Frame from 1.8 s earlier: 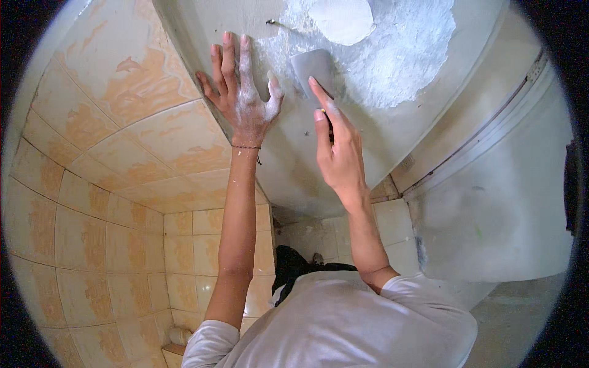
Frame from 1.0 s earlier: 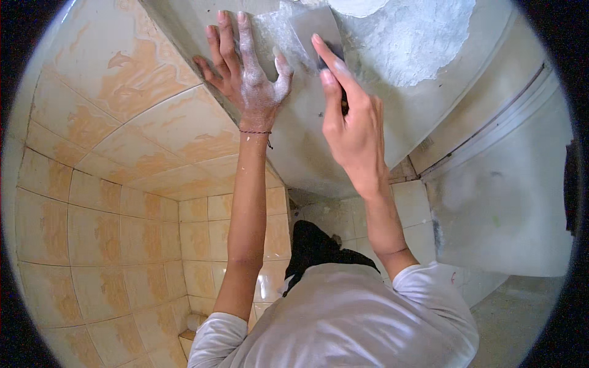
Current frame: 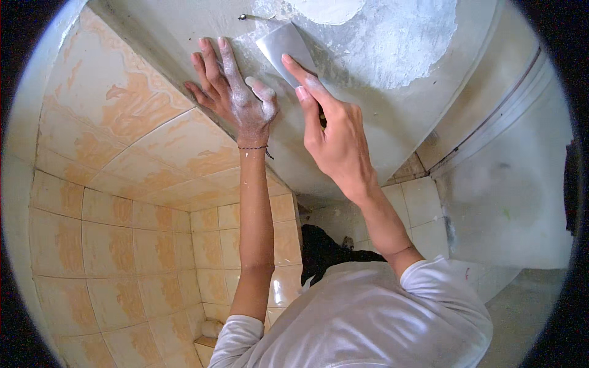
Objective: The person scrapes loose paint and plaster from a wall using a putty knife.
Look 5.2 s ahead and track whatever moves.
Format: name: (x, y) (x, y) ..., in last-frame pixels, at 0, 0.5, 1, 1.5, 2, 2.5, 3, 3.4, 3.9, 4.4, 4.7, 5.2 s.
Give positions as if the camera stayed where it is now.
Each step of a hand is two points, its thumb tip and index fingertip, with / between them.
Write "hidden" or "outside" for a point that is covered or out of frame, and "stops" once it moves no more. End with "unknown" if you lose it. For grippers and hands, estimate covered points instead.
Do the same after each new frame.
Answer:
putty knife with black and yellow handle: (306, 81) (310, 64) (323, 79) (327, 75) (318, 67) (325, 77) (325, 79) (327, 73) (333, 75) (333, 72) (328, 76) (319, 70)
right hand: (302, 89)/(288, 58) (309, 79)/(296, 51) (318, 88)/(309, 57) (322, 85)/(317, 51) (312, 83)/(308, 46) (318, 87)/(313, 48) (319, 89)/(316, 49) (319, 85)/(318, 44) (324, 85)/(322, 46) (326, 82)/(323, 41) (322, 86)/(318, 45) (314, 85)/(311, 40)

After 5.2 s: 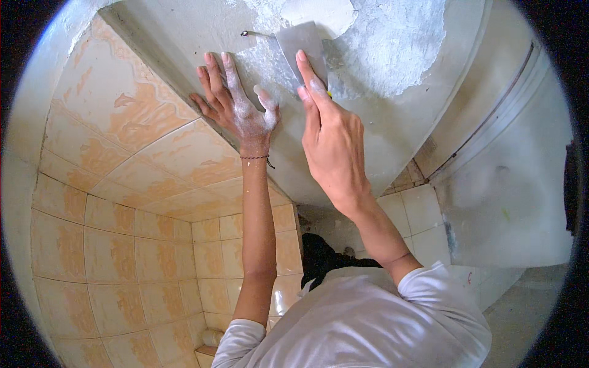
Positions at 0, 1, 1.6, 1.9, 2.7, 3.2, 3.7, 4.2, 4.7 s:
putty knife with black and yellow handle: (315, 83) (333, 111) (361, 110) (345, 123) (336, 122) (336, 122) (334, 123) (329, 118) (333, 123)
right hand: (311, 97)/(307, 55) (333, 129)/(345, 89) (362, 129)/(367, 121) (348, 137)/(352, 140) (338, 138)/(343, 142) (334, 139)/(338, 145) stops

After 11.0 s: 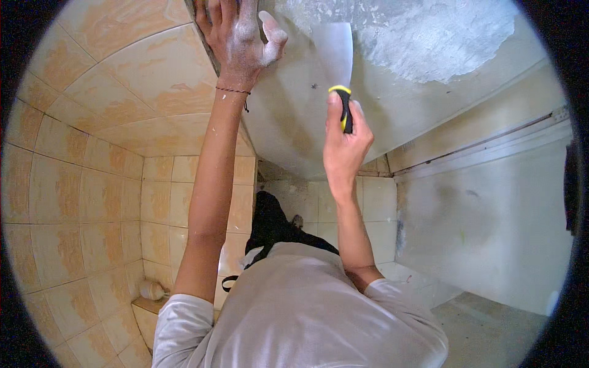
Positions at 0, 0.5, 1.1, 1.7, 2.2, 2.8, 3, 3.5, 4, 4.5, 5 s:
putty knife with black and yellow handle: (340, 80) (341, 70) (340, 71) (339, 68) (336, 77) (355, 89) (347, 86) (342, 92) (339, 88) (336, 92) (339, 96)
left hand: (284, 9)/outside (284, 13)/outside (268, 10)/outside (265, 15)/outside (265, 17)/outside (271, 12)/outside (273, 12)/outside (274, 8)/outside (278, 11)/outside (275, 10)/outside (271, 10)/outside
right hand: (331, 97)/(331, 106) (336, 91)/(338, 96) (334, 88)/(339, 96) (332, 86)/(338, 92) (335, 96)/(333, 106) (351, 103)/(354, 110) (345, 102)/(347, 110) (337, 108)/(337, 118) (331, 105)/(331, 114) (330, 108)/(328, 118) (333, 112)/(328, 121)

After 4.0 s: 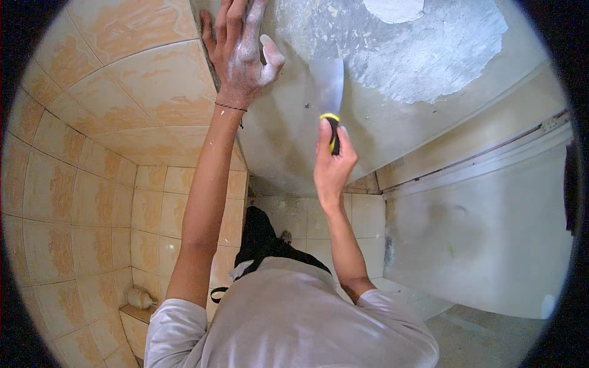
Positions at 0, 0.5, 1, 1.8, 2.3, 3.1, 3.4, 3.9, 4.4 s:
putty knife with black and yellow handle: (329, 109) (327, 112) (330, 116) (327, 112) (325, 104) (331, 105) (334, 103) (341, 114) (347, 110)
left hand: (279, 35)/outside (276, 33)/outside (271, 33)/outside (270, 35)/outside (266, 36)/outside (286, 35)/outside (281, 33)/outside (272, 31)/outside (291, 46)/outside
right hand: (322, 125)/(321, 132) (321, 127)/(318, 137) (324, 131)/(318, 140) (323, 128)/(318, 135) (319, 122)/(315, 131) (325, 121)/(323, 127) (328, 119)/(326, 125) (334, 129)/(330, 136) (342, 126)/(349, 123)

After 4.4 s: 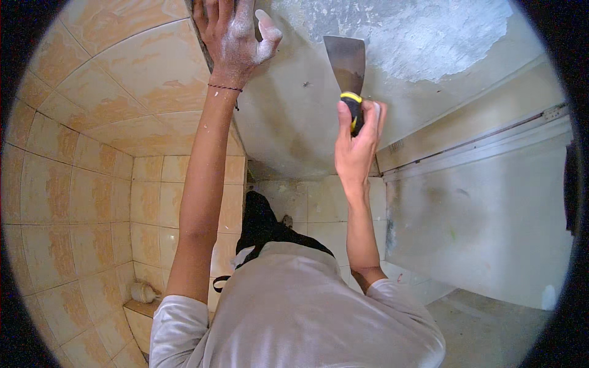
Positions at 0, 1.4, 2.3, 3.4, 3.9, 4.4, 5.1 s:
putty knife with black and yellow handle: (350, 87) (326, 82) (326, 79) (328, 76) (325, 55) (322, 56) (317, 56)
left hand: (289, 18)/outside (279, 7)/outside (268, 6)/outside (263, 11)/outside (256, 15)/outside (260, 12)/outside (262, 17)/outside
right hand: (345, 104)/(351, 101) (319, 98)/(327, 90) (317, 95)/(329, 85) (319, 88)/(323, 84) (317, 73)/(320, 70) (314, 74)/(319, 68) (305, 75)/(302, 78)

